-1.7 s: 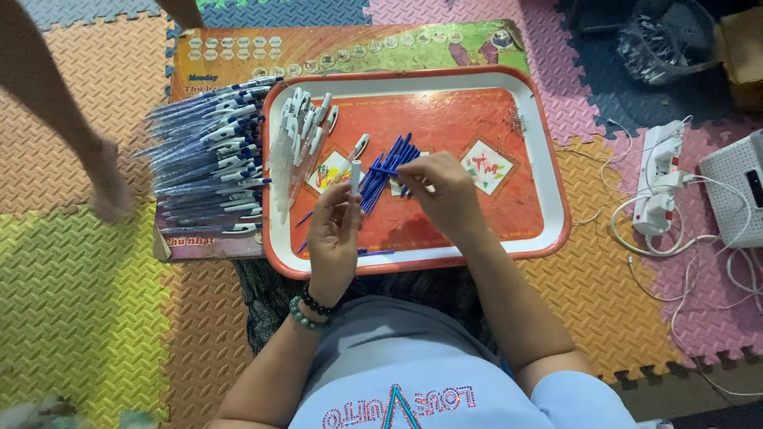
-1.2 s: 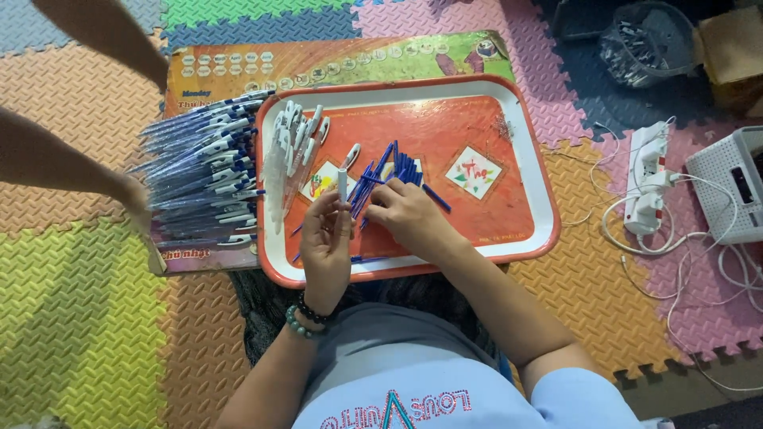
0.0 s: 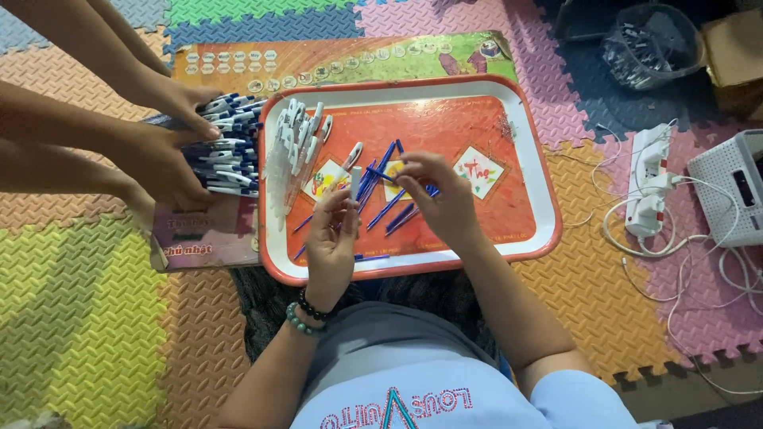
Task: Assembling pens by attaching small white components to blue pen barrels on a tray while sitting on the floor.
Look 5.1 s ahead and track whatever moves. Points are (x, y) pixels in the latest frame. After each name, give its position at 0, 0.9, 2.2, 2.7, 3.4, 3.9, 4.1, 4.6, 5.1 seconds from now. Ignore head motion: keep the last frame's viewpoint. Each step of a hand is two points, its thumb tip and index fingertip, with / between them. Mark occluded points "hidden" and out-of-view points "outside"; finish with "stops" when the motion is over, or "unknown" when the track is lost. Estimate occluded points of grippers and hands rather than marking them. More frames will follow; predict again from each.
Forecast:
clear pen barrel with white clip: (353, 194) (390, 205) (366, 198) (386, 209) (387, 210) (384, 208) (380, 207) (354, 191) (358, 194)
thin blue ink refill: (396, 180) (449, 156) hidden (447, 148) (444, 152) hidden hidden hidden hidden
left hand: (351, 212)/(350, 192) (380, 222)/(384, 203) (368, 213)/(381, 202) (378, 221)/(387, 205) (379, 223)/(389, 207) (372, 219)/(385, 203) (369, 220)/(381, 202) (350, 211)/(361, 193) (365, 212)/(369, 196)
right hand: (397, 178)/(401, 155) (474, 142)/(488, 130) (418, 175)/(405, 176) (448, 152)/(484, 108) (446, 154)/(481, 113) (403, 184)/(394, 174) (404, 185)/(391, 169) (403, 210)/(407, 204) (397, 208)/(394, 198)

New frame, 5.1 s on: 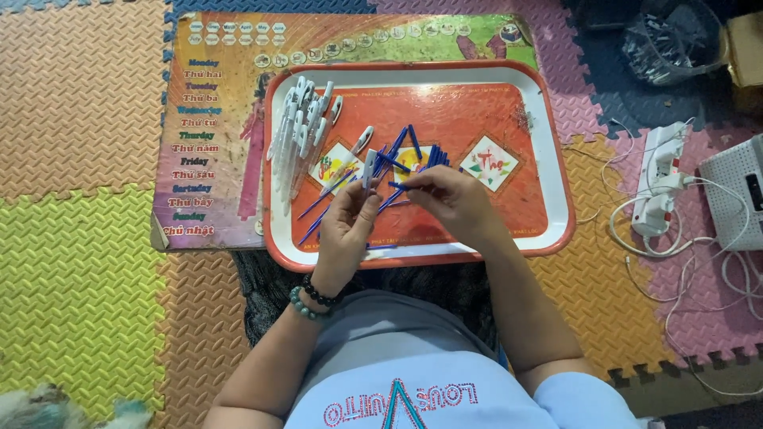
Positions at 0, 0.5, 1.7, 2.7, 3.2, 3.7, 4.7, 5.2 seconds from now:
clear pen barrel with white clip: (367, 179) (372, 189) (401, 197) stops
short blue pen plunger: (403, 187) (407, 183) (453, 148) (436, 158) (438, 158) (439, 158) (423, 169) (424, 169)
left hand: (374, 199)/(378, 182) (383, 204)/(384, 200) (387, 210)/(396, 190) stops
right hand: (407, 195)/(405, 185) (400, 196)/(402, 180) (461, 141)/(470, 125) (438, 157)/(446, 139) (440, 156)/(445, 140) (440, 152)/(448, 143) (427, 167)/(424, 165) (429, 167)/(426, 167)

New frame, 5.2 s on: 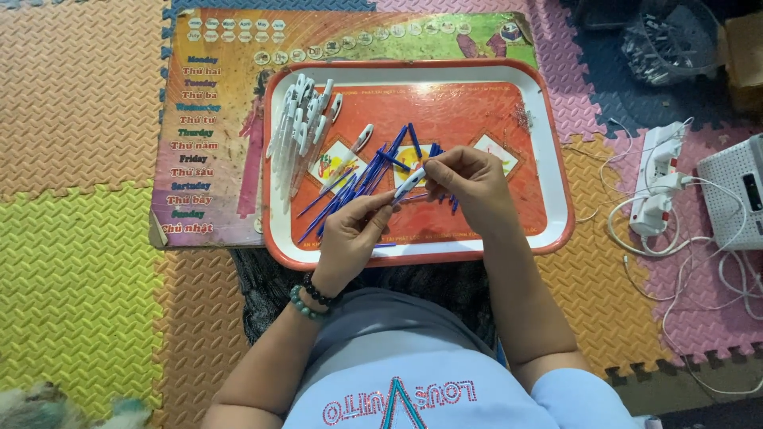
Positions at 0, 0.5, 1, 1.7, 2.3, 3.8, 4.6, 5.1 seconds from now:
clear pen barrel with white clip: (399, 192) (210, 152) (214, 158) (208, 160) stops
clear pen barrel with white clip: (351, 151) (351, 151) (351, 151) (350, 150) (395, 190) (387, 182) (403, 208) (387, 235)
thin blue ink refill: (420, 197) (420, 197) (423, 196) (466, 162) (466, 133) hidden (470, 159) (472, 153)
short blue pen plunger: (426, 166) (247, 140) (251, 147) stops
left hand: (390, 209)/(395, 192) (203, 160)/(211, 149) (216, 157)/(217, 133) (334, 170)/(336, 157) (380, 214)/(390, 190) (377, 207)/(382, 181) (399, 213)/(401, 180) (381, 228)/(392, 219)
right hand: (430, 165)/(426, 164) (453, 168)/(456, 161) (435, 195)/(437, 188) (477, 161)/(480, 154) (489, 115)/(511, 98) (497, 155)/(496, 143) (492, 145)/(487, 131) (485, 143)/(486, 132)

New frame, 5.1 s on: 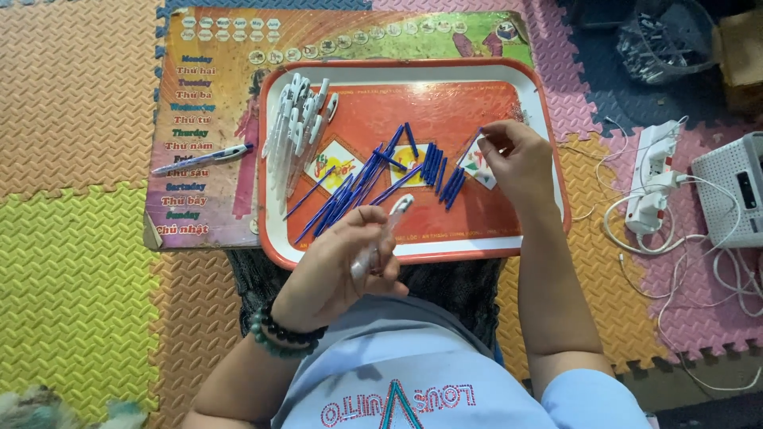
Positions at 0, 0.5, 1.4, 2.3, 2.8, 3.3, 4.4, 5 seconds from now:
clear pen barrel with white clip: (381, 234) (395, 196) (384, 193) (390, 200) (392, 203) (389, 205) (389, 195) (399, 196)
thin blue ink refill: (467, 151) (461, 153) (451, 155) (435, 142) (428, 146) hidden hidden hidden
short blue pen plunger: hidden hidden hidden hidden hidden (526, 173) (459, 147) (425, 146)
left hand: (377, 227)/(387, 218) (391, 219)/(394, 181) (383, 217)/(381, 180) (389, 223)/(389, 186) (388, 224)/(391, 189) (387, 226)/(388, 189) (387, 224)/(387, 186) (389, 224)/(396, 194)
right hand: (480, 141)/(482, 131) (417, 158)/(423, 142) (452, 137)/(453, 134) (451, 127)/(468, 100) (437, 135)/(455, 107) (398, 178)/(391, 173) (456, 157)/(459, 122) (426, 153)/(428, 123)

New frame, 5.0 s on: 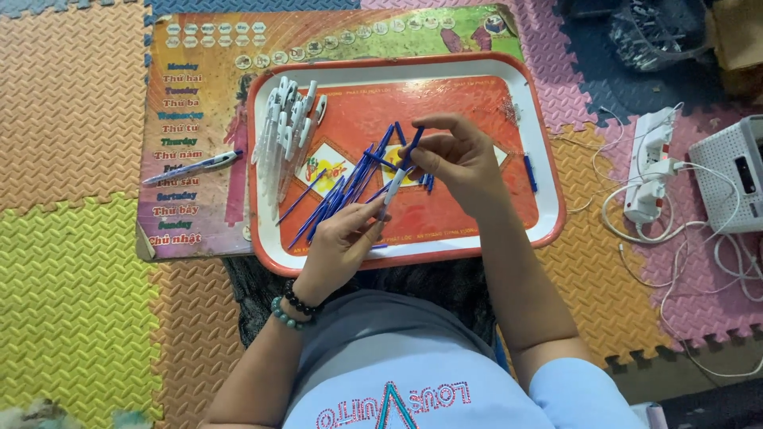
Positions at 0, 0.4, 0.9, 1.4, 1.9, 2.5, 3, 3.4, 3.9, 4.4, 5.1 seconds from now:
clear pen barrel with white clip: (389, 197) (391, 198) (389, 197) (384, 194) (379, 194) (380, 193) (172, 144) (173, 146) stops
clear pen barrel with white clip: hidden hidden hidden hidden hidden hidden hidden hidden hidden (280, 144) (373, 196)
short blue pen plunger: (412, 145) (415, 151) (413, 153) (403, 159) (404, 165) (404, 164) (205, 117) (217, 133) stops
left hand: (381, 225)/(387, 195) (381, 225)/(388, 198) (380, 223)/(387, 198) (377, 220)/(384, 195) (370, 215)/(377, 192) (371, 217)/(379, 194) (162, 157)/(170, 138) (165, 171)/(184, 135) (272, 158)/(267, 147) (279, 167)/(274, 160) (369, 216)/(369, 190)
right hand: (414, 152)/(415, 122) (417, 148)/(415, 131) (418, 149)/(409, 134) (410, 147)/(402, 140) (405, 159)/(400, 161) (407, 158)/(403, 164) (424, 142)/(413, 142) (475, 124)/(473, 119) (519, 143)/(521, 138) (509, 157)/(510, 152) (388, 160)/(393, 146)

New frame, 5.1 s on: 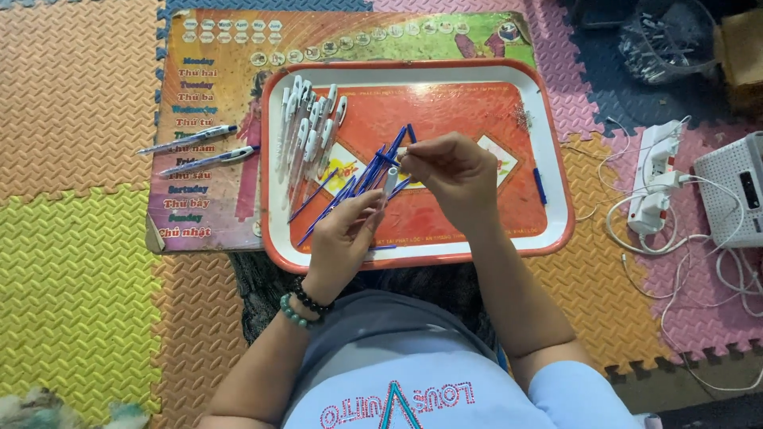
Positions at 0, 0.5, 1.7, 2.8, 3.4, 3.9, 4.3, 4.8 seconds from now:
clear pen barrel with white clip: (385, 195) (387, 202) (358, 177) (395, 202) (395, 199) (390, 194) (379, 182) (384, 186)
thin blue ink refill: hidden hidden (392, 195) (453, 134) (406, 181) hidden hidden hidden
left hand: (381, 215)/(382, 189) (381, 217)/(383, 191) (365, 206)/(355, 177) (386, 222)/(394, 192) (386, 220)/(391, 189) (381, 218)/(383, 187) (372, 212)/(374, 180) (376, 214)/(379, 184)
right hand: (403, 159)/(409, 146) (396, 173)/(400, 162) (411, 182)/(413, 178) (473, 111)/(492, 95) (420, 149)/(429, 133) (415, 147)/(414, 146) (527, 153)/(527, 148) (534, 187)/(538, 173)

